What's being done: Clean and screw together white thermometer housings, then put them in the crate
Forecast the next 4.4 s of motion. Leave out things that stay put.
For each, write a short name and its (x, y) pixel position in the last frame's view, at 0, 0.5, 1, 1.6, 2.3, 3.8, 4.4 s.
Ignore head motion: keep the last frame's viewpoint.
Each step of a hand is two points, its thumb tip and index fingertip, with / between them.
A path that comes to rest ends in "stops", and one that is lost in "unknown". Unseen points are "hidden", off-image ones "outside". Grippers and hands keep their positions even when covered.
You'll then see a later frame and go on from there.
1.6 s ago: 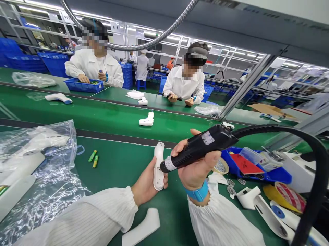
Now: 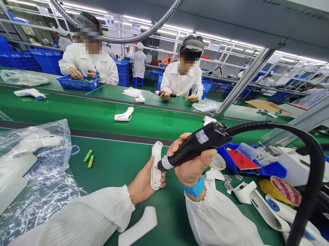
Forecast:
black electric screwdriver: (194, 146) (209, 147) (215, 150) (191, 161) (231, 157) outside hidden
white thermometer inner housing: (156, 170) (155, 168) (152, 165) (150, 164) (154, 168) (173, 158) (163, 175)
white thermometer head piece: (157, 147) (156, 145) (150, 143) (148, 142) (154, 144) (181, 135) (161, 154)
left hand: (154, 155)/(164, 166) (157, 156)/(163, 162) (161, 163)/(160, 159) (161, 163)/(159, 161) (165, 168)/(163, 164) (187, 159)/(183, 158) (168, 159)/(176, 169)
right hand: (216, 151)/(184, 138) (238, 155)/(195, 136) (250, 158)/(199, 136) (219, 176)/(177, 152) (275, 178)/(204, 142) outside (172, 193)/(161, 180)

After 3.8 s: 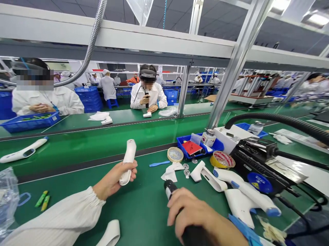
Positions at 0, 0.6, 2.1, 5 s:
black electric screwdriver: (184, 217) hidden (159, 197) (159, 197)
white thermometer inner housing: (127, 166) (112, 184) (117, 169) hidden
white thermometer head piece: (131, 145) (110, 166) hidden hidden
left hand: (139, 163)/(137, 163) (119, 169)/(124, 175) (122, 165)/(118, 162) unknown
right hand: (179, 242)/(179, 239) (120, 197)/(107, 188) (136, 165)/(134, 151) unknown

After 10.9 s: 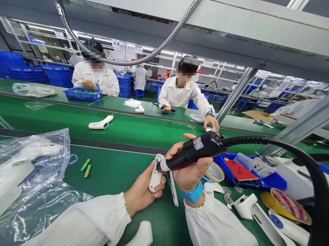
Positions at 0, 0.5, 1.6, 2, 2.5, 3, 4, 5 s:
black electric screwdriver: (191, 152) (189, 155) (205, 154) (210, 155) (220, 153) (206, 156) (242, 161) (221, 242)
white thermometer inner housing: (155, 178) (156, 178) (157, 178) (157, 178) (155, 174) (158, 178) (159, 177) (160, 163)
white front panel with circuit board: (173, 187) (175, 190) (176, 189) (176, 189) (171, 175) (176, 186) (176, 182) (170, 165)
white thermometer head piece: (159, 160) (158, 160) (163, 159) (162, 159) (157, 155) (161, 157) (161, 156) (164, 144)
left hand: (155, 161)/(165, 172) (156, 162)/(165, 171) (157, 161)/(166, 175) (158, 161)/(166, 173) (165, 172)/(163, 172) (170, 177)/(165, 178) (170, 181)/(166, 177) (173, 166)/(170, 162)
right hand: (210, 159)/(189, 138) (205, 165)/(183, 144) (230, 161)/(198, 139) (240, 163)/(202, 139) (255, 165)/(206, 138) (228, 167)/(196, 141) (280, 181)/(220, 142) outside

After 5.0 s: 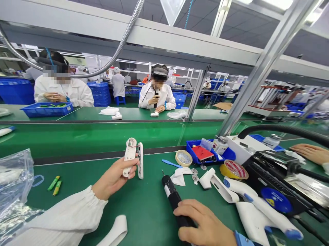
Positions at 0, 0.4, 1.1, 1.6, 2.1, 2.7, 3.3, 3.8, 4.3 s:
white thermometer inner housing: (129, 161) (165, 133) (156, 142) (123, 163) (104, 170) (87, 232) (113, 201) (137, 179) (143, 187)
white curved outer shell: (115, 232) (115, 232) (115, 232) (115, 232) (115, 232) (115, 232) (115, 232) (161, 167) (157, 177)
white front panel with circuit board: (140, 161) (173, 137) (167, 142) (134, 184) (128, 189) (121, 183) stops
white thermometer head piece: (132, 143) (163, 123) (161, 126) (139, 154) (117, 159) (125, 161) (130, 160) stops
left hand: (140, 160)/(139, 158) (178, 139)/(172, 136) (163, 137)/(161, 141) (127, 163)/(126, 171) (110, 166)/(115, 168) outside/(107, 221) (121, 201)/(128, 189) (146, 170)/(144, 174) (153, 181)/(154, 178)
right hand: (184, 231)/(180, 235) (177, 240)/(174, 234) (189, 231)/(185, 233) (134, 165)/(132, 146) (99, 162)/(115, 165) (123, 150)/(127, 157) (142, 172)/(140, 167) (161, 154)/(159, 158) (163, 155)/(159, 160)

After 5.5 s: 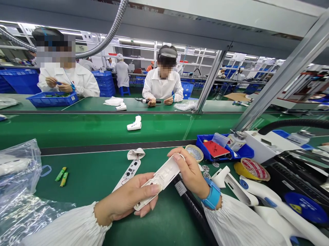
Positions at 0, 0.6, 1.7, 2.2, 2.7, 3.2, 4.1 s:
black electric screwdriver: (190, 205) (190, 205) (190, 205) (190, 205) (251, 208) (231, 216) (181, 237)
white thermometer inner housing: (149, 192) (153, 187) (154, 186) (147, 175) (151, 181) (153, 188) (154, 193)
white curved outer shell: (164, 176) (162, 178) (159, 180) (149, 169) (154, 173) (157, 178) (159, 181)
left hand: (160, 186)/(161, 189) (163, 192)/(158, 192) (159, 185)/(158, 192) (155, 172)/(153, 175) (159, 183)/(156, 180) (162, 190)/(159, 187) (163, 194)/(160, 193)
right hand: (175, 154)/(169, 156) (173, 157)/(167, 159) (168, 159)/(163, 161) (205, 195)/(188, 193) (231, 207)/(233, 178) (226, 240)/(204, 184) (196, 244)/(179, 241)

